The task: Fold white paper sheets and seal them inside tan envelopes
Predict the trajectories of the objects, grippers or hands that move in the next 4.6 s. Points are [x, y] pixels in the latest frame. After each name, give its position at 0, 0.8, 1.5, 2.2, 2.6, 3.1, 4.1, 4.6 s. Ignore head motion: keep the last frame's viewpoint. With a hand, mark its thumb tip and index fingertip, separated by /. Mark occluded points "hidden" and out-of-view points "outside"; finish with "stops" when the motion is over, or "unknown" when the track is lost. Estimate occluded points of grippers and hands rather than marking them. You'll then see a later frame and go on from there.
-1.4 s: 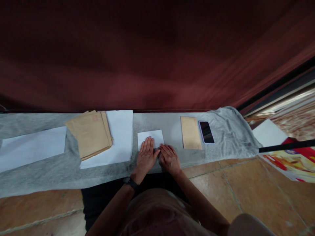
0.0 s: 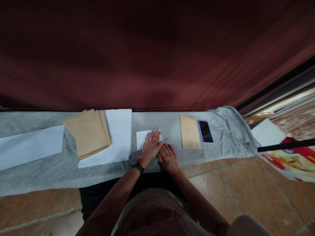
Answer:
left hand: [162, 142]/[161, 133] [153, 146]/[148, 136] [152, 146]/[145, 135] [159, 145]/[158, 136] [157, 142]/[152, 133] [149, 144]/[143, 135] [139, 137]/[147, 135] [140, 150]/[134, 142]
right hand: [161, 155]/[158, 146] [158, 144]/[157, 136] [159, 141]/[158, 133] [160, 149]/[158, 140] [159, 149]/[158, 141] [162, 144]/[162, 137] [161, 142]/[161, 136] [160, 140]/[161, 130]

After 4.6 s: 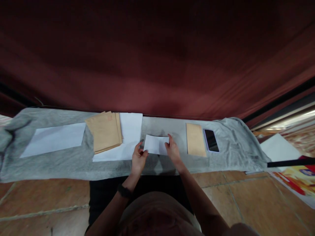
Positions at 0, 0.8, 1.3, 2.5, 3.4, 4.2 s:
left hand: [148, 150]/[143, 143] [157, 151]/[156, 145] [159, 149]/[154, 139] [153, 151]/[149, 141] [159, 147]/[157, 138] [160, 159]/[161, 148]
right hand: [167, 143]/[168, 134] [157, 153]/[155, 144] [161, 149]/[161, 140] [163, 150]/[164, 141] stops

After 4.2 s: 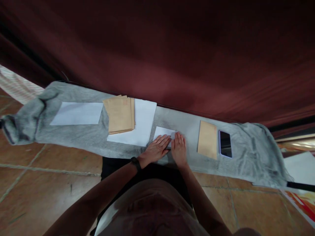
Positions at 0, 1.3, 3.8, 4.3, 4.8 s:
tan envelope: [119, 115] [119, 115] [141, 139] [142, 141] [144, 143]
left hand: [168, 151]/[171, 141] [165, 153]/[164, 140] [152, 153]/[149, 155] [155, 155]/[154, 158] [157, 159]/[156, 165]
right hand: [172, 142]/[174, 134] [172, 142]/[175, 133] [159, 146]/[158, 142] [161, 148]/[159, 148] [162, 144]/[154, 147]

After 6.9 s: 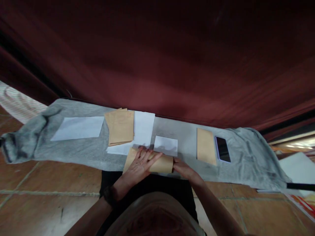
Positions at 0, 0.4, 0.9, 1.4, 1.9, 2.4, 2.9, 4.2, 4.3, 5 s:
folded white paper sheet: [166, 146] [166, 146] [164, 146] [168, 147] [170, 151] [165, 149] [165, 149] hidden hidden hidden
tan envelope: [149, 161] [139, 158] [136, 158] [136, 157] [136, 157] [143, 158] [144, 158] [153, 145] [154, 144] [156, 139]
left hand: [151, 169]/[161, 154] [142, 163]/[144, 146] [141, 163]/[140, 146] [144, 164]/[141, 146] [144, 165]/[141, 147] [148, 165]/[149, 147] [150, 164]/[151, 147] [152, 156]/[148, 141] [151, 157]/[143, 143] [168, 157]/[165, 155]

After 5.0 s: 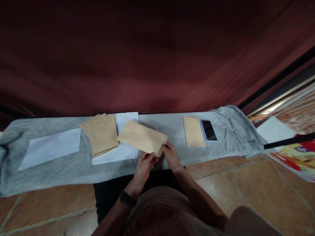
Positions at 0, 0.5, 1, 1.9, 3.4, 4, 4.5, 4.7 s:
tan envelope: [142, 138] [153, 135] stops
left hand: [156, 153]/[153, 151] [147, 147]/[146, 141] [155, 142]/[156, 137] [159, 139]/[160, 131] [155, 156]/[158, 150] stops
right hand: [160, 146]/[158, 145] [166, 147]/[165, 146] [163, 152]/[158, 149] [163, 151]/[158, 149] [153, 135]/[153, 127] [155, 143]/[153, 134] [157, 145]/[155, 138] [156, 136]/[155, 129]

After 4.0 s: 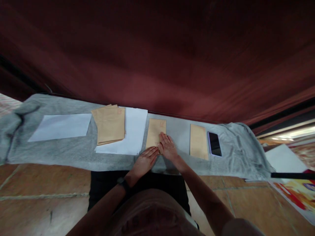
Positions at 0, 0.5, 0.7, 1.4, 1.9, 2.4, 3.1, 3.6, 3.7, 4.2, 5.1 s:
left hand: [156, 157]/[160, 151] [156, 157]/[159, 152] [156, 157]/[159, 152] [156, 156]/[160, 151] [155, 154]/[159, 152] [154, 153]/[159, 151] [156, 161]/[157, 151] [161, 165]/[161, 154] stops
right hand: [160, 144]/[159, 135] [161, 147]/[160, 139] [162, 138]/[161, 130] [161, 142]/[162, 133] [163, 151]/[160, 145] [160, 162]/[155, 154] [159, 162]/[156, 153] [161, 156]/[158, 147] [160, 152]/[158, 144] [158, 133]/[159, 125] [157, 156]/[156, 145]

